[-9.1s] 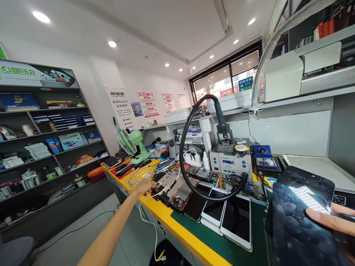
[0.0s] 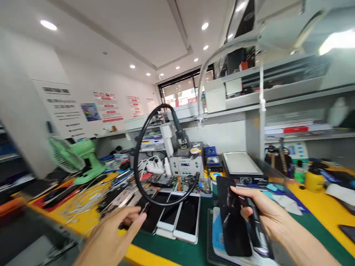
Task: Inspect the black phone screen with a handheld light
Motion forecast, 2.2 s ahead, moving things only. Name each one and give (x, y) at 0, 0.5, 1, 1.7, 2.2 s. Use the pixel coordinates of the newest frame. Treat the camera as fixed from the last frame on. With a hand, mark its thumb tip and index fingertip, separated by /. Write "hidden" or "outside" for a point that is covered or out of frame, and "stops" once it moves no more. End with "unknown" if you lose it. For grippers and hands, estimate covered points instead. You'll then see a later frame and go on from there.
black phone: (233, 216) (229, 200) (222, 202) stops
black flashlight: (257, 229) (253, 217) (264, 166) (236, 170) (243, 167)
left hand: (145, 215)/(142, 210) (230, 192)/(236, 185) (222, 191)/(229, 192) (221, 193)/(219, 186) (211, 183)/(236, 203)
right hand: (228, 190)/(227, 189) (232, 179)/(235, 184) (259, 135)/(257, 141) (226, 158)/(230, 168) (248, 148)/(243, 162)

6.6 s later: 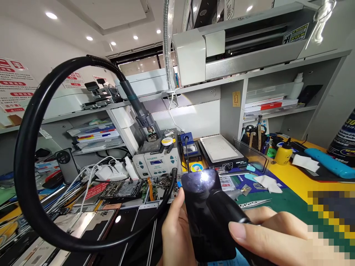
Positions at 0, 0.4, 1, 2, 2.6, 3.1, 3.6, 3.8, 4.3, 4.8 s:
black phone: (204, 218) (206, 219) (210, 221) (164, 192) (188, 208) (202, 228) (204, 235) (205, 229) (218, 233) (219, 230)
black flashlight: hidden (282, 193) (279, 156) (199, 182) hidden hidden hidden hidden (203, 174) (203, 174)

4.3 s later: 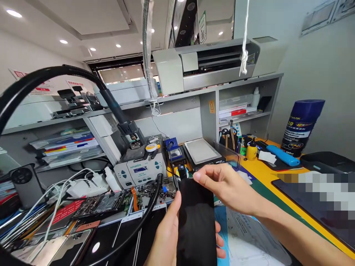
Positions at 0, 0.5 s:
right hand: (192, 174)/(199, 191) (192, 188)/(192, 192)

